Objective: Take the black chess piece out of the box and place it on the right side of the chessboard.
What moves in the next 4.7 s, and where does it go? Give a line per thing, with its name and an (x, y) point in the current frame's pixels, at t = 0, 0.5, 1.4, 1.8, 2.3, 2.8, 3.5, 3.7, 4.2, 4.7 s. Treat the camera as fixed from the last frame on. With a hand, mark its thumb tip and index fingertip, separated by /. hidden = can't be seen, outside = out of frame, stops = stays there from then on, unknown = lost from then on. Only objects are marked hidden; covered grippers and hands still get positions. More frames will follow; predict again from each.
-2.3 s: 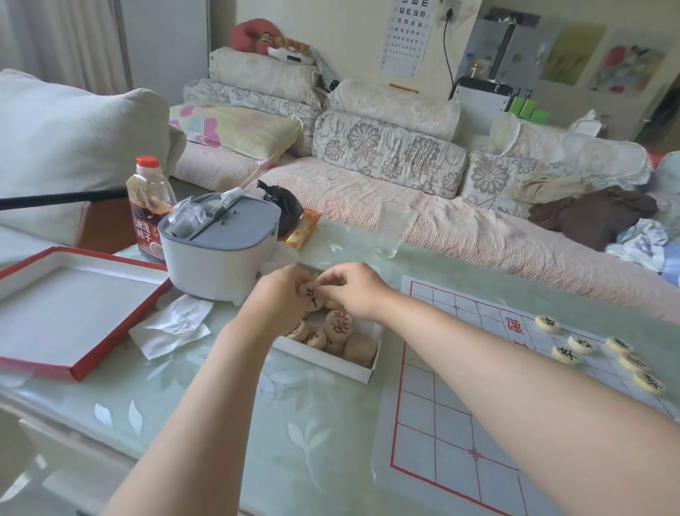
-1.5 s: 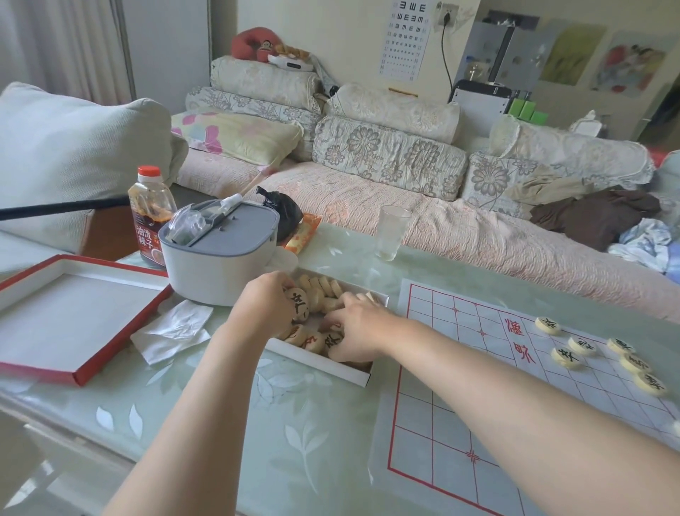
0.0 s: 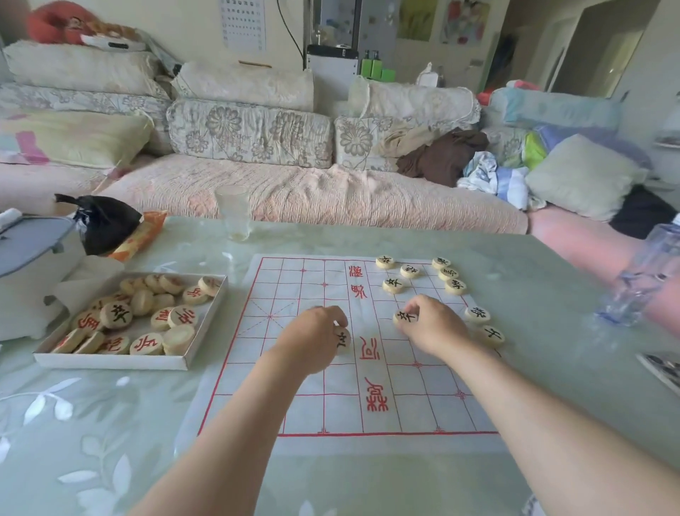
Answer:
black soldier chess piece: (340, 337) (363, 333) (433, 354) (424, 359) stops
black soldier chess piece: (117, 314) (117, 314) (117, 314) (117, 314) (117, 314) (117, 314) (118, 321) (136, 314) (185, 295) (306, 348)
black elephant chess piece: hidden hidden hidden hidden hidden hidden (133, 303) (144, 300) (215, 289) (343, 352)
left hand: (328, 326)/(344, 322) (355, 327)/(358, 316) (381, 383)/(374, 350) (369, 386)/(364, 354) (268, 341)/(269, 325) (79, 332)/(84, 315) (106, 322)/(118, 300) (105, 323)/(124, 305) (161, 288)/(180, 272) (297, 327)/(313, 319)
right hand: (398, 318)/(405, 312) (380, 308)/(376, 310) (425, 360)/(436, 351) (408, 364)/(415, 361) (297, 341)/(291, 337) (137, 315)/(117, 301) (137, 293)/(141, 297) (154, 288)/(134, 290) (232, 277)/(207, 278) (349, 340)/(328, 338)

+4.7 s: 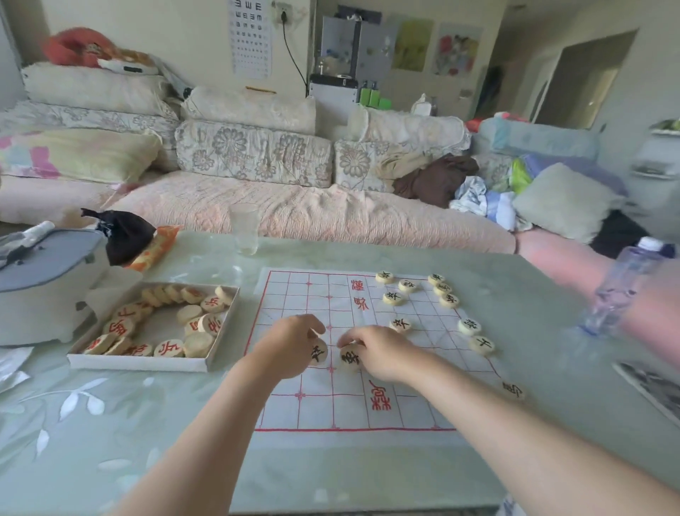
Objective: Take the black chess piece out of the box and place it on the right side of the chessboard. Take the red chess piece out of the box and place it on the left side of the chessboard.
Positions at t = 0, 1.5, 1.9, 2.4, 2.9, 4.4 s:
black soldier chess piece: (317, 353) (427, 360) (437, 370) (445, 426) (438, 424) (438, 424)
black elephant chess piece: (351, 356) hidden hidden (496, 368) stops
left hand: (309, 334)/(323, 326) (419, 348)/(422, 341) (431, 359)/(426, 359) (394, 390)/(390, 376) (342, 349)/(339, 344) (183, 320)/(167, 346)
right hand: (356, 347)/(336, 345) (483, 350)/(485, 352) (433, 379)/(442, 363) (442, 440)/(440, 416) (351, 361)/(346, 357) (183, 297)/(199, 301)

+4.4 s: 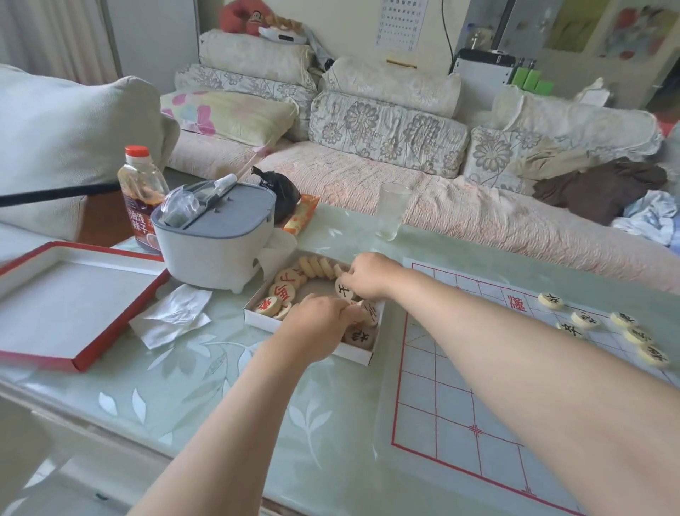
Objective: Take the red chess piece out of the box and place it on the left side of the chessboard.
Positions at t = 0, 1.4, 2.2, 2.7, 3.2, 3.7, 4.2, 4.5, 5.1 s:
black advisor chess piece: (345, 288) (360, 297) (494, 336) (535, 393) (539, 399) (542, 406) (542, 401) (541, 398) (651, 377)
red chariot chess piece: hidden hidden (442, 344) (487, 378) (484, 376) (408, 417) (398, 428) stops
left hand: (353, 303)/(340, 330) (346, 304)/(352, 298) (460, 352)/(450, 336) (509, 389)/(503, 361) (495, 384)/(475, 356) (381, 371)/(385, 349) (438, 377)/(441, 358) (488, 390)/(489, 375) (618, 366)/(601, 354)
right hand: (344, 275)/(361, 285) (352, 301)/(353, 286) (479, 336)/(483, 315) (520, 392)/(514, 373) (492, 397)/(496, 368) (415, 440)/(415, 413) (486, 381)/(475, 377) (517, 394)/(509, 379) (621, 381)/(628, 366)

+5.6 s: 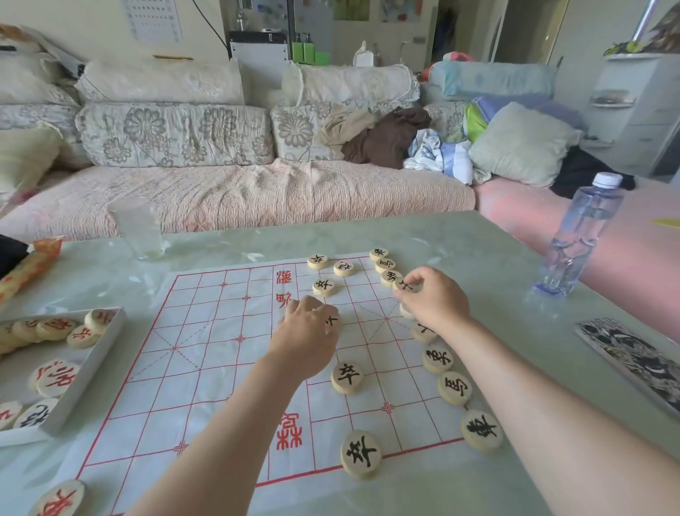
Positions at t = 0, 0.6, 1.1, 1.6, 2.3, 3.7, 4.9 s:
red general chess piece: (57, 379) (57, 379) (57, 379) (54, 376) (49, 372) (134, 353) (134, 353)
black cannon chess piece: (36, 415) (36, 415) (36, 415) (36, 415) (36, 415) (46, 362) (374, 344)
left hand: (334, 321)/(338, 310) (340, 334)/(340, 315) (310, 316)/(308, 296) (134, 347)/(146, 334) (12, 400)/(32, 388) (30, 355)/(43, 340) (300, 374)/(312, 354)
right hand: (394, 290)/(404, 283) (390, 292)/(397, 292) (341, 279)/(342, 283) (175, 357)/(176, 350) (36, 389)/(34, 361) (130, 327)/(120, 323) (368, 353)/(372, 328)

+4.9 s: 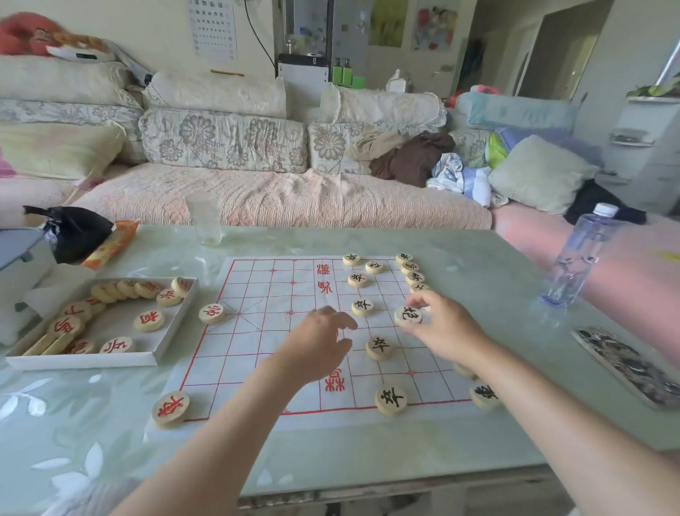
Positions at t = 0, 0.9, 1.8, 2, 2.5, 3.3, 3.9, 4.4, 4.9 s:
black cannon chess piece: (408, 316) (409, 372) hidden hidden hidden (413, 368) stops
red elephant chess piece: (149, 320) (149, 320) (149, 320) (149, 320) (149, 304) (196, 346) (199, 353) stops
red soldier chess piece: (117, 346) (117, 346) (117, 346) (117, 346) (131, 336) (155, 320) (208, 316) (292, 337) (286, 342)
left hand: (348, 335)/(357, 322) (358, 354)/(371, 326) (122, 335)/(126, 316) (89, 338)/(116, 321) (113, 335)/(128, 328) (146, 321)/(158, 306) (202, 307)/(207, 310) (211, 343)/(224, 329) (207, 341)/(218, 327)
right hand: (401, 325)/(405, 307) (386, 348)/(383, 346) (159, 315)/(154, 301) (149, 316)/(136, 297) (139, 316)/(140, 287) (178, 355)/(193, 343) (204, 332)/(215, 314) (283, 344)/(294, 335) (270, 342)/(270, 340)

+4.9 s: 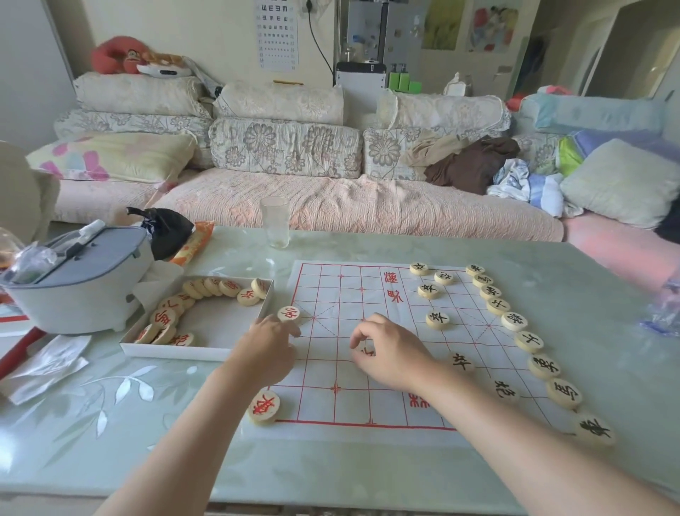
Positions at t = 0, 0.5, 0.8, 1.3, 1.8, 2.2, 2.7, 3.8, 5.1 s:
red advisor chess piece: (260, 287) (260, 287) (258, 284) (229, 297) (205, 301) (209, 297) (249, 293) (298, 288) hidden
red soldier chess piece: (249, 297) (249, 297) (249, 297) (241, 299) (232, 301) (237, 302) (307, 278) hidden (348, 284)
left hand: (291, 343)/(300, 330) (228, 322)/(238, 311) (202, 315)/(215, 302) (217, 294)/(214, 288) (201, 306)/(201, 279) (213, 303)/(204, 284) (252, 295)/(246, 275) (307, 292)/(291, 277) (256, 304)/(264, 293)
right hand: (353, 349)/(352, 347) (268, 298)/(263, 294) (249, 285)/(259, 283) (240, 299)/(226, 296) (237, 303)/(232, 285) (228, 305)/(233, 295) (302, 279)/(308, 275) (306, 290)/(299, 277) (264, 283)/(257, 285)

